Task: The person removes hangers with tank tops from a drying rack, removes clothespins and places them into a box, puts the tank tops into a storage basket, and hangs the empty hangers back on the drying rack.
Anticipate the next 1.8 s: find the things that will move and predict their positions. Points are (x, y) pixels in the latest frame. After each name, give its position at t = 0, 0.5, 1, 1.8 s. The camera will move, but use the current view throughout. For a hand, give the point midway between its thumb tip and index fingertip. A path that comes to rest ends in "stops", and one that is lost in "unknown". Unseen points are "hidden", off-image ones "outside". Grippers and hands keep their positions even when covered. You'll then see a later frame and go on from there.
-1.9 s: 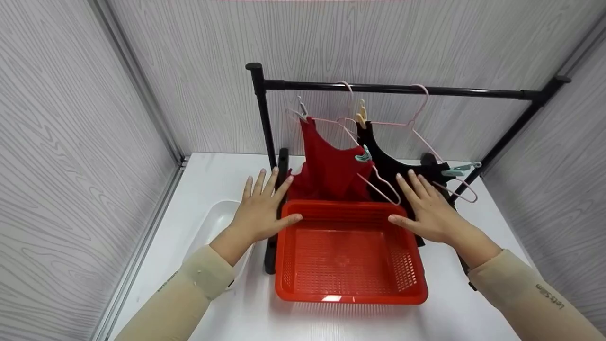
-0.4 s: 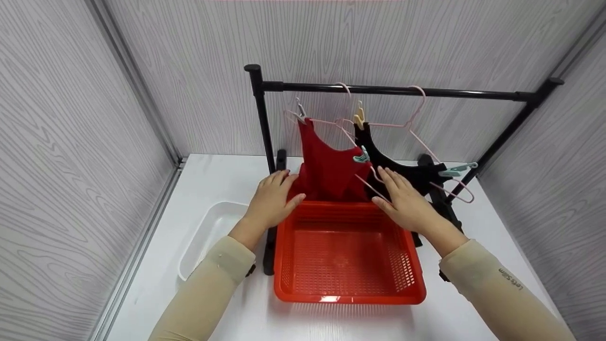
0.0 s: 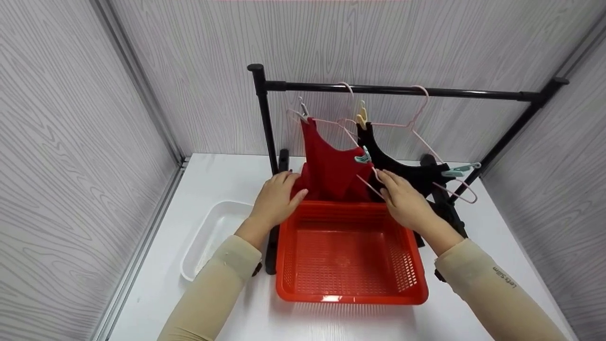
left hand: (299, 178) (303, 176) (304, 169) (305, 163)

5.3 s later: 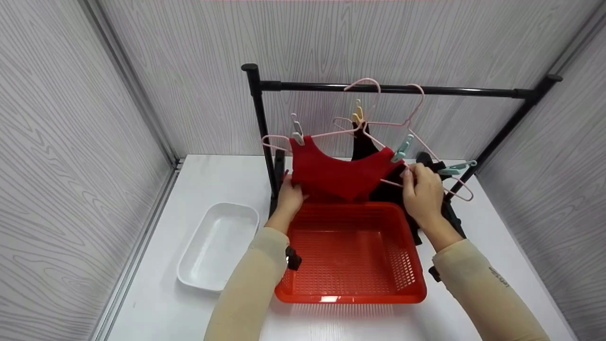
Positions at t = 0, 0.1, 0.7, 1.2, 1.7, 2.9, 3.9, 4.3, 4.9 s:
pink wire hanger: (362, 130) (363, 129) (374, 120) (384, 115) (375, 123) (372, 125) (384, 120) (381, 121) (377, 126)
red tank top: (341, 176) (341, 176) (341, 168) (346, 165) (341, 174) (339, 175) (341, 171) (343, 179) (340, 192)
gray clothespin: (296, 130) (298, 128) (308, 113) (315, 104) (309, 116) (307, 119) (316, 111) (312, 114) (311, 121)
teal clothespin: (402, 149) (403, 147) (413, 143) (421, 140) (413, 146) (412, 148) (419, 144) (417, 145) (415, 148)
left hand: (297, 174) (296, 170) (293, 155) (300, 149) (315, 183) (304, 183) (288, 152) (308, 169) (314, 198)
right hand: (401, 167) (402, 167) (408, 164) (413, 162) (409, 165) stops

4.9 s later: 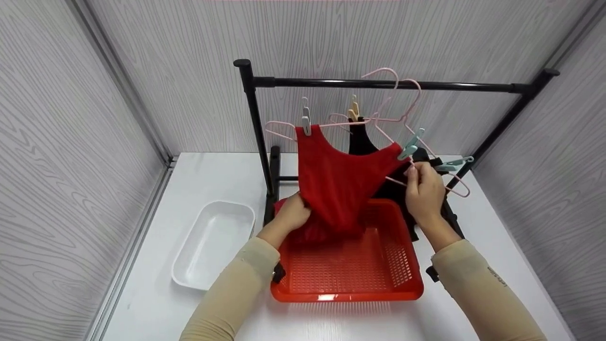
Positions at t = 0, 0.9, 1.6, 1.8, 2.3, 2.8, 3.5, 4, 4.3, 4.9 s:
pink wire hanger: (373, 122) (370, 126) (372, 126) (372, 127) (374, 127) (379, 122) (386, 120) (381, 125) (379, 130) (371, 137)
red tank top: (336, 189) (336, 193) (337, 193) (337, 194) (338, 191) (340, 187) (344, 191) (344, 201) (344, 205) (340, 208)
gray clothespin: (306, 117) (305, 122) (307, 122) (307, 123) (308, 121) (312, 117) (316, 114) (312, 122) (310, 126) (304, 137)
left hand: (310, 196) (300, 191) (301, 194) (301, 193) (301, 185) (306, 182) (316, 190) (324, 214) (319, 220) (310, 223)

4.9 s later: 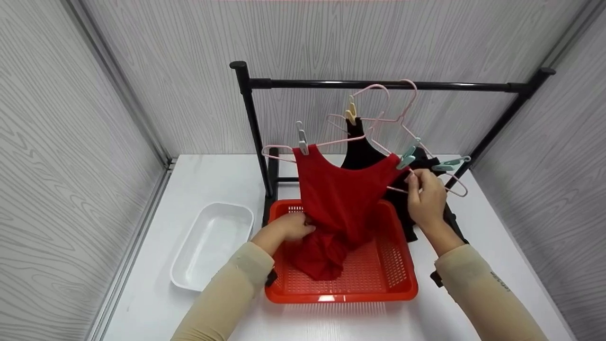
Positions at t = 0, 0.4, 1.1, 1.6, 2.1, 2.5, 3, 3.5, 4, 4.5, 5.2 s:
pink wire hanger: (368, 137) (368, 140) (365, 143) (364, 145) (364, 149) (363, 152) (361, 155) stops
red tank top: (338, 208) (337, 210) (336, 213) (336, 213) (336, 215) (337, 216) (335, 219) stops
gray clothespin: (302, 138) (303, 140) (301, 145) (300, 149) (297, 151) (298, 154) (295, 160) (294, 162) (292, 163) (287, 158) (274, 164)
teal clothespin: (408, 155) (407, 157) (407, 160) (405, 161) (404, 163) (404, 164) (401, 168) stops
left hand: (309, 224) (296, 198) (291, 170) (288, 157) (293, 148) (299, 152) (297, 158) (296, 160) (289, 157) (288, 155) (276, 162)
right hand: (407, 172) (407, 174) (407, 176) (406, 178) (405, 179) (406, 181) (405, 183) stops

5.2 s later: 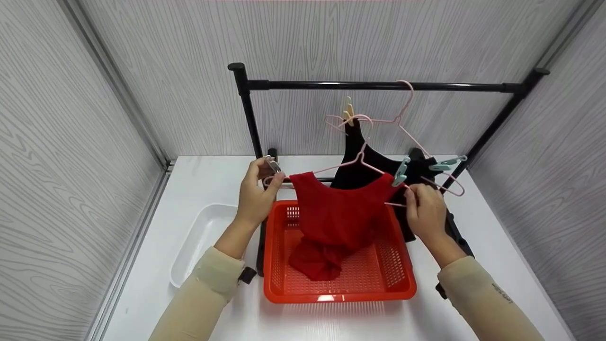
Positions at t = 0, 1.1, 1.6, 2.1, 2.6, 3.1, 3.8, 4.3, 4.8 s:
gray clothespin: (273, 165) (237, 192) (231, 205) (229, 218) (230, 223) (232, 234) (233, 238) stops
left hand: (274, 163) (239, 187) (234, 200) (233, 213) (230, 223) (231, 234) (229, 239) stops

